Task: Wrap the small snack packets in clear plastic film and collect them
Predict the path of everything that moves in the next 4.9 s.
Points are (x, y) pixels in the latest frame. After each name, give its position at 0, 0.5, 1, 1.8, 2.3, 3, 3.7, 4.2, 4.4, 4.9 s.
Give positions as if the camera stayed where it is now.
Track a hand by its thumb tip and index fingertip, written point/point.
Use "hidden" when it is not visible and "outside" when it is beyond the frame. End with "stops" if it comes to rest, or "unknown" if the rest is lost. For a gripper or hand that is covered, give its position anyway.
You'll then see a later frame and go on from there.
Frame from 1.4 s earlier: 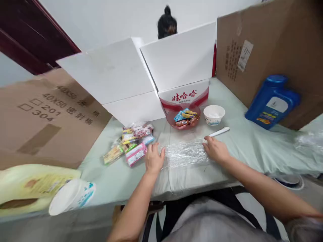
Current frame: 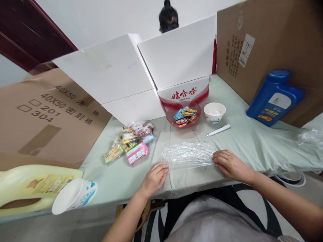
clear plastic film sheet: (188, 155) (187, 153) (184, 154) (190, 152) (183, 152) (193, 147) (191, 145) (187, 144) (186, 144) (191, 144)
left hand: (165, 173)/(170, 173) (164, 153)/(165, 149) (189, 166)/(184, 150) (200, 179)/(201, 163) (192, 168)/(190, 169) (187, 160)/(193, 155) (184, 144)/(187, 143) (183, 141)/(184, 138) (179, 140)/(181, 138) (187, 147)/(191, 146)
right hand: (216, 164)/(214, 165) (207, 143)/(208, 144) (190, 171)/(187, 151) (213, 164)/(204, 167) (176, 145)/(174, 142) (192, 135)/(192, 135) (195, 147)/(191, 143) (190, 145)/(185, 141) (190, 146)/(185, 141) (196, 135)/(194, 136)

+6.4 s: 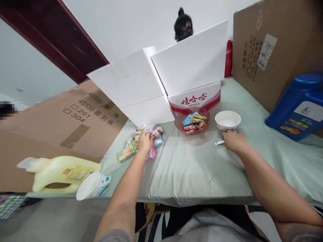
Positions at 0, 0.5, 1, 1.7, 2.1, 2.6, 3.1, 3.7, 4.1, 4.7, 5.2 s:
clear plastic film sheet: hidden (198, 152) (195, 152) (199, 156) (198, 147) (191, 145) (195, 149) (191, 148) (195, 147) (194, 152) (202, 147)
red snack packet: hidden (198, 154) (195, 154) (199, 158) (199, 148) (194, 144) (197, 148) (198, 153) (198, 152) (196, 158) (198, 153)
brown snack packet: hidden (181, 143) (171, 147) (164, 149) stops
clear plastic film sheet: hidden (181, 143) (171, 147) (164, 148) stops
white utility knife: (224, 142) (208, 139) (215, 144) (232, 157) stops
left hand: (152, 137)/(151, 133) (199, 160)/(197, 152) (177, 146)/(176, 144) (196, 154)/(195, 152) (183, 146)/(182, 142) (170, 142)/(172, 143) (189, 155)/(187, 148) (176, 143)/(175, 143) (185, 145)/(183, 137) (176, 148)/(178, 148) (191, 149)/(198, 144)
right hand: (226, 139)/(223, 139) (207, 139)/(202, 137) (203, 152)/(196, 150) (202, 151)/(200, 150) (216, 145)/(209, 145) (216, 142)/(212, 143) (207, 149)/(201, 142) (205, 138)/(203, 139) (203, 138)/(204, 130) (210, 142)/(207, 142) (204, 132)/(204, 133)

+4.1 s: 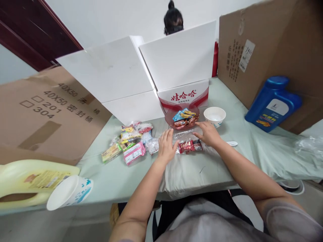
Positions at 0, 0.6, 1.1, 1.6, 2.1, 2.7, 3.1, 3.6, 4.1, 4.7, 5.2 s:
clear plastic film sheet: (186, 141) (186, 145) (192, 141) (190, 151) (185, 159) (188, 156) (192, 160) (186, 154) (191, 164) (191, 168) (190, 163)
red snack packet: (189, 146) (188, 151) (189, 146) (187, 151) (187, 151) (185, 154) (189, 136) hidden hidden hidden hidden
left hand: (177, 140)/(175, 132) (168, 143)/(170, 142) (183, 143)/(189, 138) (182, 174)/(183, 175) (173, 163)/(171, 154) (188, 174)/(181, 149) (186, 178)/(181, 154) (185, 176)/(182, 156) (172, 188)/(173, 182) (164, 166)/(160, 167) (164, 161)/(163, 161)
right hand: (194, 132)/(195, 125) (200, 135)/(197, 136) (195, 127)/(194, 128) (198, 129)/(199, 128) (203, 170)/(196, 172) (186, 163)/(179, 151) (195, 137)/(189, 132) (188, 180)/(183, 168) (222, 181)/(215, 176) (221, 158)/(217, 160) (215, 153)/(216, 154)

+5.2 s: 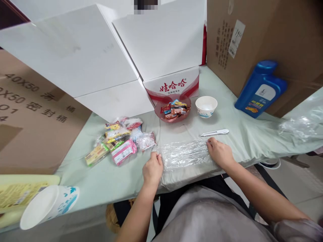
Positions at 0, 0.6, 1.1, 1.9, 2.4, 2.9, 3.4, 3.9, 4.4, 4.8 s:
clear plastic film sheet: (185, 155) (184, 153) (183, 155) (187, 159) (187, 156) (190, 159) (195, 152) (195, 150) (195, 149) (195, 154)
left hand: (158, 156)/(157, 156) (167, 156)/(167, 153) (176, 165)/(176, 151) (161, 164)/(162, 164) (173, 159)/(172, 151) (189, 173)/(191, 167) (192, 176)/(198, 172) (189, 170)/(196, 165) (185, 168)/(190, 164) (184, 169)/(190, 158)
right hand: (208, 143)/(210, 143) (206, 142)/(209, 142) (196, 173)/(189, 153) (215, 152)/(212, 152) (201, 161)/(199, 149) (223, 167)/(214, 161) (200, 156)/(197, 156) (190, 134)/(190, 133) (197, 174)/(189, 163) (198, 162)/(194, 160)

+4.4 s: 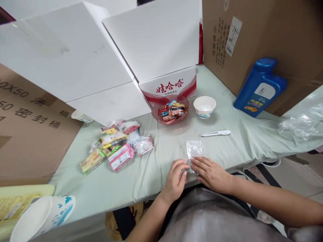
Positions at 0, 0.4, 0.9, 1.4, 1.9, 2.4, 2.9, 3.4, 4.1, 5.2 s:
brown snack packet: (144, 145) (144, 145) (144, 145) (144, 145) (144, 145) (144, 145) (145, 145) (184, 150) (182, 151) (186, 153)
clear plastic film sheet: (144, 145) (144, 145) (144, 145) (144, 145) (144, 145) (144, 145) (145, 144) (184, 149) (182, 149) (183, 153)
white utility knife: (216, 133) (216, 133) (216, 133) (216, 133) (216, 133) (216, 133) (211, 135) (211, 135) (216, 137) (225, 138)
left hand: (185, 172)/(190, 168) (184, 173)/(190, 162) (188, 172)/(193, 162) (192, 174)/(197, 161) (191, 174)/(194, 166) (193, 174)/(196, 167) (143, 153)/(146, 142) (183, 156)/(181, 145) (178, 153)/(168, 141) (167, 154)/(163, 145)
right hand: (197, 178)/(189, 166) (198, 165)/(194, 163) (192, 152)/(191, 148) (195, 149)/(194, 150) (201, 151)/(194, 150) (191, 114)/(199, 112) (209, 136)/(207, 132) (214, 136)/(210, 134) (220, 138)/(214, 136) (202, 153)/(197, 144)

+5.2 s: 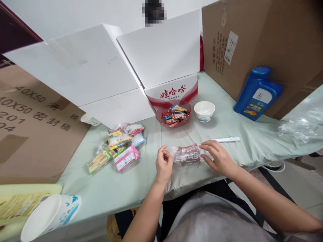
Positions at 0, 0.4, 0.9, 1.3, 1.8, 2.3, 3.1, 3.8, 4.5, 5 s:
brown snack packet: (188, 154) (184, 155) (184, 156) (184, 157) (185, 156) (187, 157) (165, 113) stops
clear plastic film sheet: (186, 154) (177, 159) (180, 158) (180, 161) (180, 165) (185, 162) (180, 161) (184, 161) (186, 165) (186, 160)
left hand: (169, 155)/(166, 147) (146, 170)/(141, 164) (167, 155)/(166, 147) (172, 163)/(173, 161) (181, 170)/(181, 166) (186, 171)/(186, 154) (171, 127)/(171, 125) (171, 213)/(176, 183) (160, 169)/(159, 165) (163, 163)/(158, 158)
right hand: (203, 154)/(198, 145) (204, 160)/(201, 163) (201, 150)/(195, 143) (188, 150)/(183, 144) (200, 150)/(198, 148) (195, 157)/(192, 148) (196, 161)/(191, 149) (207, 178)/(197, 161) (214, 158)/(209, 159) (210, 148)/(208, 141)

